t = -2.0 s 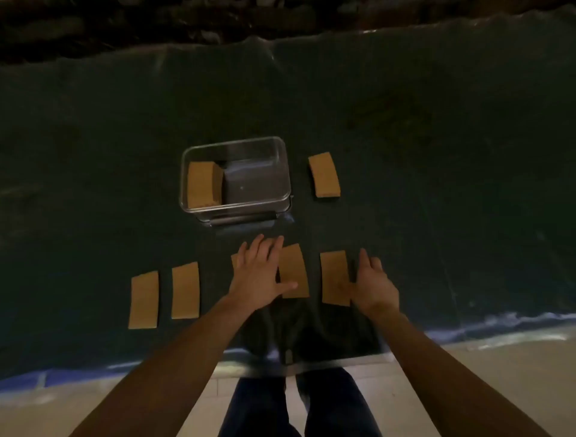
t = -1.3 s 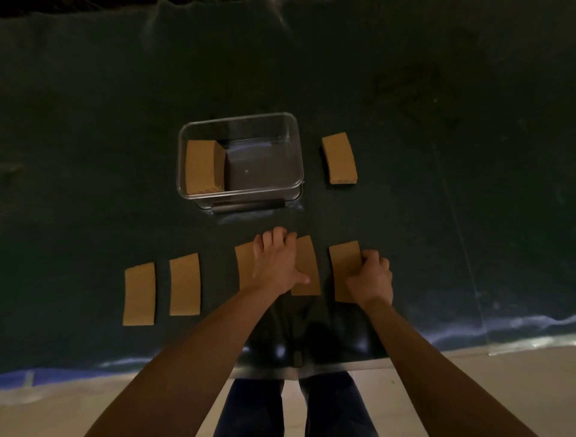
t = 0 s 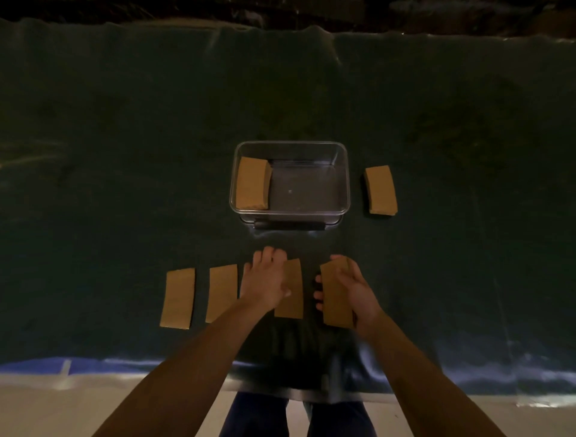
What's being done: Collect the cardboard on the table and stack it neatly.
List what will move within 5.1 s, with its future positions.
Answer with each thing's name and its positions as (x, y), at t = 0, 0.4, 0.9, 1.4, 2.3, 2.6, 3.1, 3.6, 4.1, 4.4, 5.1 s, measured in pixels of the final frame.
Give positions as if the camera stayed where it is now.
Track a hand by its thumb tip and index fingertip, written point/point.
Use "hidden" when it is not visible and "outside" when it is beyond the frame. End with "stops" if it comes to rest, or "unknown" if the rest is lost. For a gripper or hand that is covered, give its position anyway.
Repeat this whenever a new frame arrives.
brown cardboard piece: (337, 293) (323, 295) (310, 296) (291, 301) (277, 302) (280, 295) (281, 299) (308, 295) (396, 266) (427, 240) (403, 185)
brown cardboard piece: (222, 291) (222, 291) (227, 299) (289, 294) hidden hidden hidden hidden hidden hidden hidden
brown cardboard piece: (178, 298) (178, 298) (178, 298) (178, 298) (178, 298) (178, 298) (192, 296) (309, 292) hidden hidden hidden
left hand: (290, 288)/(286, 257) (222, 275)/(234, 247) (231, 282)/(233, 270) (284, 283)/(284, 268) (282, 342)/(297, 256) (210, 299)/(203, 238) (204, 272)/(205, 268) (308, 261)/(307, 254) (393, 303)/(424, 222) (424, 278)/(452, 200) (399, 180)/(373, 161)
right hand: (336, 270)/(330, 259) (320, 273)/(316, 262) (303, 268)/(298, 261) (293, 259)/(266, 281) (286, 248)/(264, 268) (295, 248)/(268, 263) (295, 254)/(270, 264) (321, 245)/(288, 265) (407, 218)/(365, 236) (421, 198)/(389, 216) (403, 192)/(402, 190)

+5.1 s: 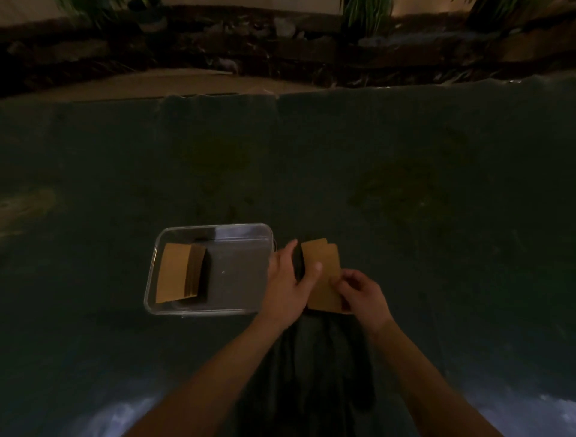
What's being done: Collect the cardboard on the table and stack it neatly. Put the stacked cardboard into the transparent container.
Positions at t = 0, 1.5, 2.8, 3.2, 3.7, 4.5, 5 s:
brown cardboard piece: (324, 278) (321, 277) (161, 402) (167, 398) (169, 393) stops
left hand: (321, 271)/(299, 244) (312, 289)/(319, 287) (151, 419)/(153, 387) (156, 413)/(155, 383) (156, 409)/(153, 381) (164, 410)/(160, 375) (108, 402)/(110, 372)
right hand: (331, 278)/(330, 277) (317, 286)/(325, 279) (165, 424)/(174, 383) (177, 417)/(181, 380) (182, 413)/(186, 377) (186, 414)/(192, 375) (186, 415)/(191, 378)

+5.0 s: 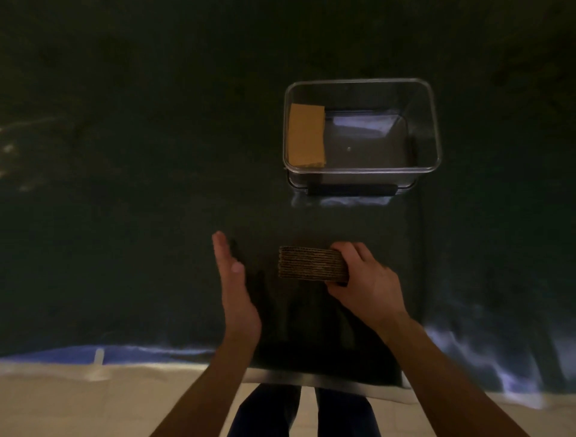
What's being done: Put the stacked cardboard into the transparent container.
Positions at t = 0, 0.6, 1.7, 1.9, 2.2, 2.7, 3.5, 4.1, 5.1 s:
brown cardboard piece: (311, 263) (316, 262) (324, 262) (320, 259) (313, 263) (315, 262) (382, 150) (468, 97) (398, 129)
left hand: (254, 260)/(241, 237) (308, 286)/(290, 231) (302, 279)/(303, 246) (302, 276)/(303, 246) (296, 279)/(295, 246) (298, 279)/(296, 246) (360, 136)/(356, 96) (453, 58)/(449, 71) (393, 109)/(385, 112)
right hand: (328, 285)/(332, 248) (327, 281)/(337, 249) (333, 290)/(358, 236) (327, 278)/(341, 247) (324, 280)/(334, 248) (322, 283)/(329, 244) (379, 173)/(391, 145) (482, 72)/(469, 86) (435, 104)/(429, 105)

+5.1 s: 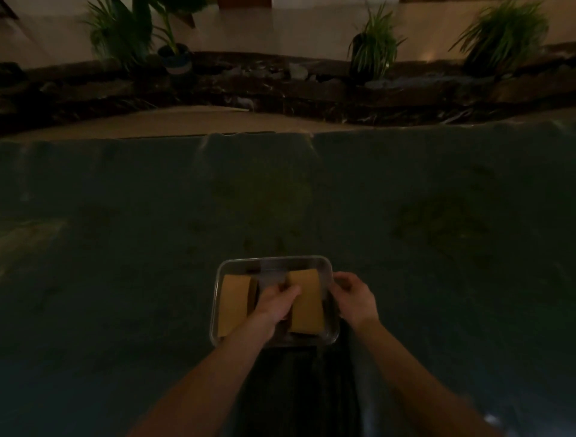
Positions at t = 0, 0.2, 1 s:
brown cardboard piece: (306, 301) (310, 300) (318, 302)
left hand: (300, 286)/(296, 285) (305, 289)/(300, 287) (307, 287)/(309, 297)

